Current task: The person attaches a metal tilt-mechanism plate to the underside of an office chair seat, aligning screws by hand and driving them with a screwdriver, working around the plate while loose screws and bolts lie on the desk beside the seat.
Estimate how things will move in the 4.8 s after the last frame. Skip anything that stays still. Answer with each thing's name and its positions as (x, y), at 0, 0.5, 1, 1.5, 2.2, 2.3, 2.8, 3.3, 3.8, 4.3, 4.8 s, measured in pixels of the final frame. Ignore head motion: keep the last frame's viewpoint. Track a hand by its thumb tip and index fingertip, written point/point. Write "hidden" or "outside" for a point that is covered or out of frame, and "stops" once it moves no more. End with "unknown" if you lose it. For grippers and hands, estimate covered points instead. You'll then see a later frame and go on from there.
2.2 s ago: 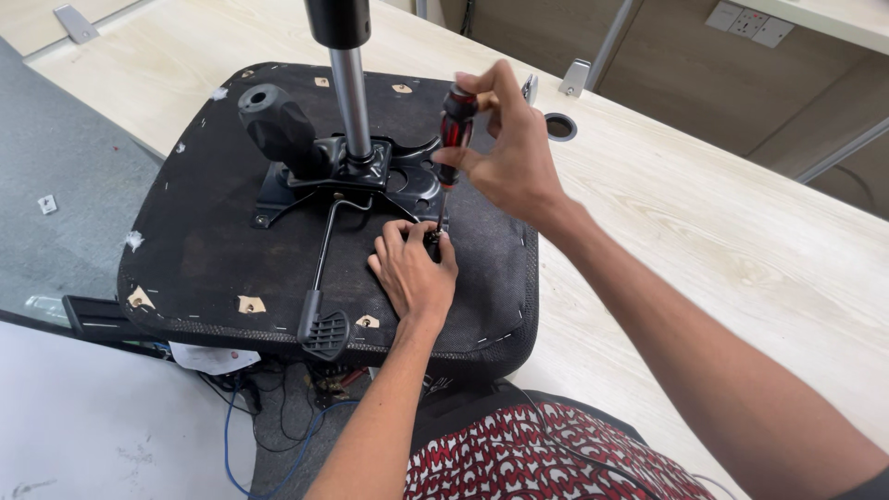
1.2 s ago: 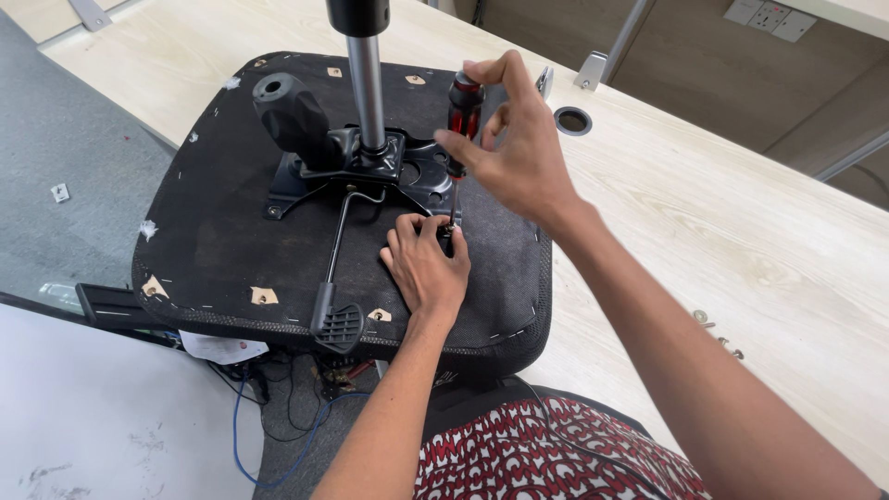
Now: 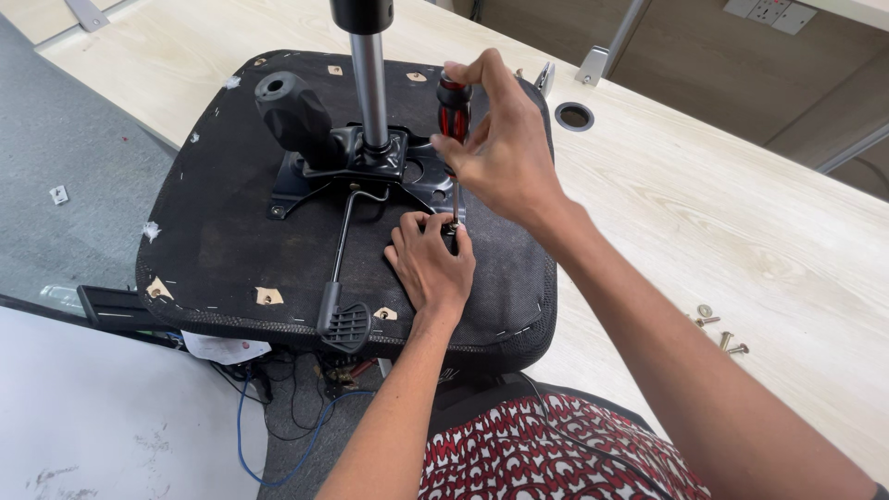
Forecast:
red and black screwdriver: (453, 126) (453, 127) (476, 127) (463, 131) (466, 122) (476, 132) (463, 139) (460, 132) (458, 130) (474, 129) (481, 135)
right hand: (438, 145)/(473, 98) (441, 146)/(471, 90) (448, 132)/(490, 86) (430, 136)/(476, 88) (454, 126)/(491, 87) (444, 127)/(488, 98) (426, 145)/(463, 104) (427, 137)/(469, 94) (437, 149)/(472, 95) (456, 137)/(487, 96) (448, 139)/(494, 100)

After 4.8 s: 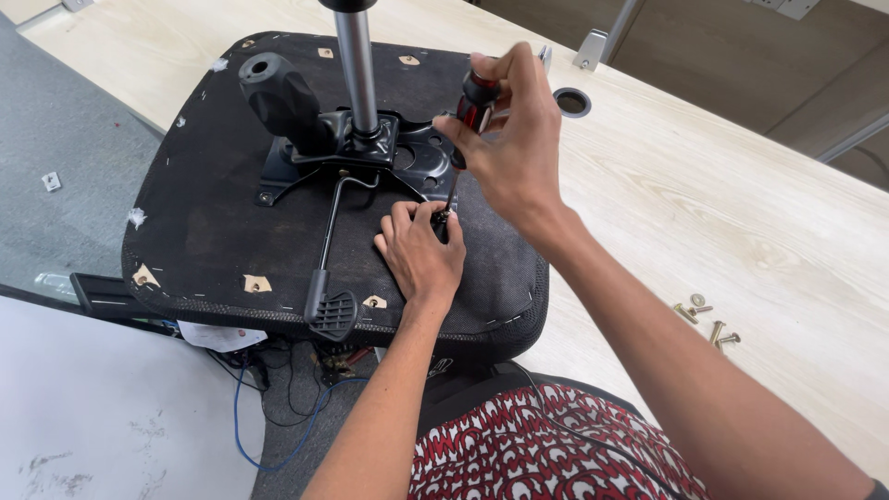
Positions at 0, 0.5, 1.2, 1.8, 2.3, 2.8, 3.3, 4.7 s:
red and black screwdriver: (471, 119) (471, 109) (454, 117) (454, 119) (470, 120) (458, 117) (447, 114) (480, 109)
right hand: (437, 124)/(484, 83) (445, 120)/(483, 71) (434, 145)/(460, 59) (433, 132)/(455, 76) (435, 116)/(477, 75) (431, 120)/(465, 77) (430, 127)/(457, 73) (466, 126)/(493, 52)

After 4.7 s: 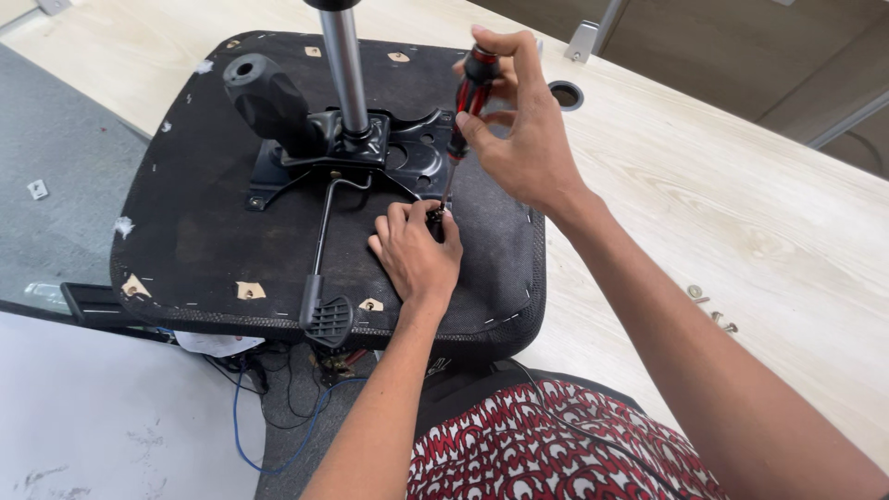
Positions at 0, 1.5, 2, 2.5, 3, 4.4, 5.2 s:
red and black screwdriver: (469, 106) (438, 116) (439, 115) (440, 112) (439, 123) (435, 126) (443, 103)
left hand: (447, 217)/(433, 210) (446, 216)/(434, 211) (446, 216)/(433, 210) (446, 216)/(433, 210) (446, 215)/(435, 210) (443, 216)/(439, 231) (452, 216)/(440, 211)
right hand: (456, 123)/(481, 47) (427, 134)/(442, 64) (423, 133)/(441, 67) (425, 127)/(446, 75) (425, 135)/(435, 81) (423, 148)/(421, 70) (424, 118)/(441, 45)

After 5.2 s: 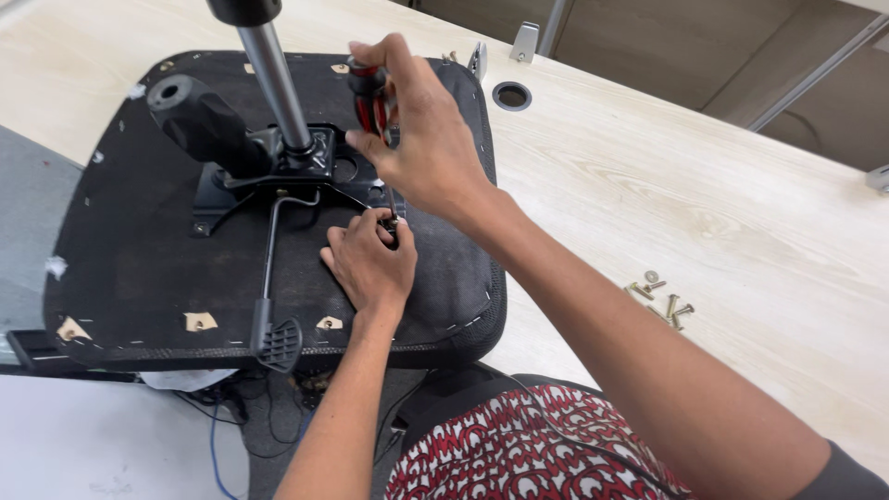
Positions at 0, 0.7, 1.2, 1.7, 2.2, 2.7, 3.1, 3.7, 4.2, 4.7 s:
red and black screwdriver: (372, 117) (383, 116) (385, 116) (382, 110) (366, 119) (403, 116) (375, 120) (400, 122) (419, 121) (390, 121)
right hand: (356, 133)/(362, 59) (363, 120)/(383, 62) (352, 128)/(379, 71) (360, 129)/(372, 58) (342, 137)/(352, 77) (371, 128)/(399, 70) (349, 133)/(370, 81) (363, 121)/(397, 70) (403, 133)/(431, 63) (374, 140)/(388, 69)

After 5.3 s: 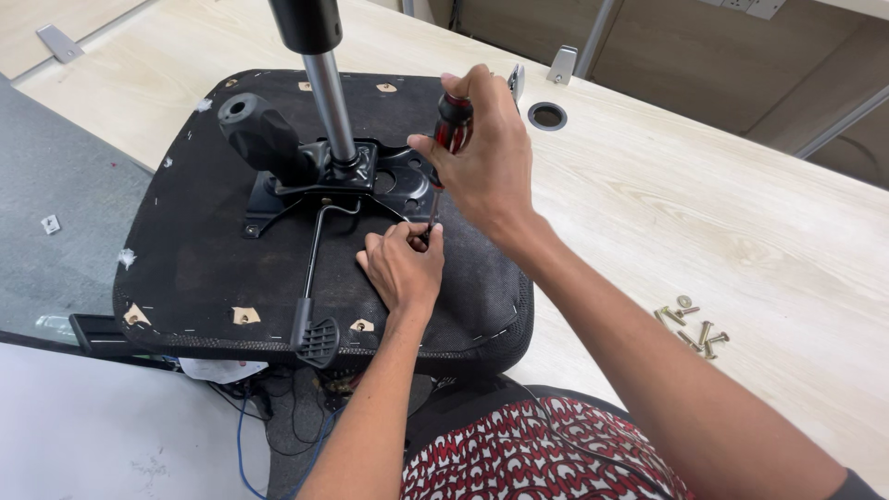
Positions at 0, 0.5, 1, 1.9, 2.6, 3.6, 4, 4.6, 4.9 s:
red and black screwdriver: (449, 137) (462, 137) (435, 143) (440, 133) (438, 136) (435, 131) (421, 154) (417, 140) (430, 140)
right hand: (414, 137)/(452, 94) (430, 147)/(466, 95) (406, 144)/(435, 103) (415, 137)/(445, 97) (410, 143)/(434, 95) (409, 125)/(436, 85) (388, 148)/(408, 109) (416, 161)/(405, 82) (413, 157)/(420, 84)

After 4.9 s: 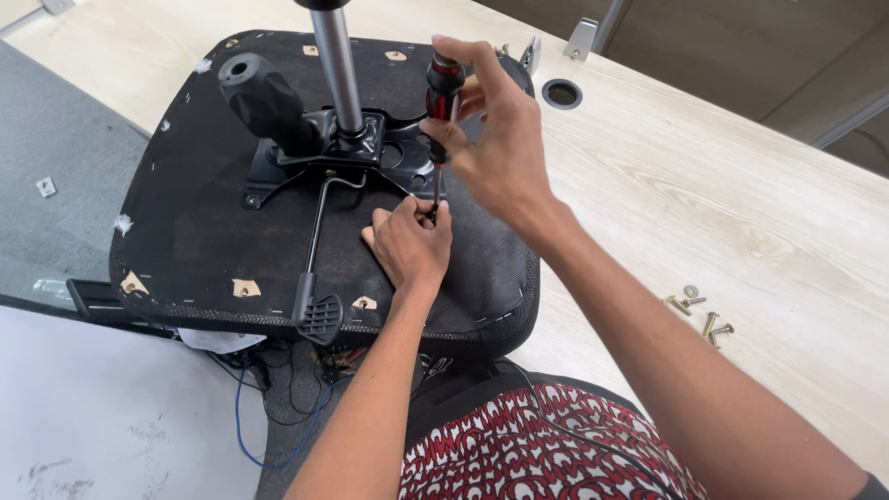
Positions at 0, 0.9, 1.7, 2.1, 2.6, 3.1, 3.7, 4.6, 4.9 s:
right hand: (423, 127)/(435, 46) (419, 133)/(431, 66) (417, 125)/(428, 54) (423, 117)/(437, 40) (431, 114)/(449, 41) (434, 112)/(449, 33) (434, 114)/(448, 33) (404, 118)/(426, 73) (419, 103)/(451, 60)

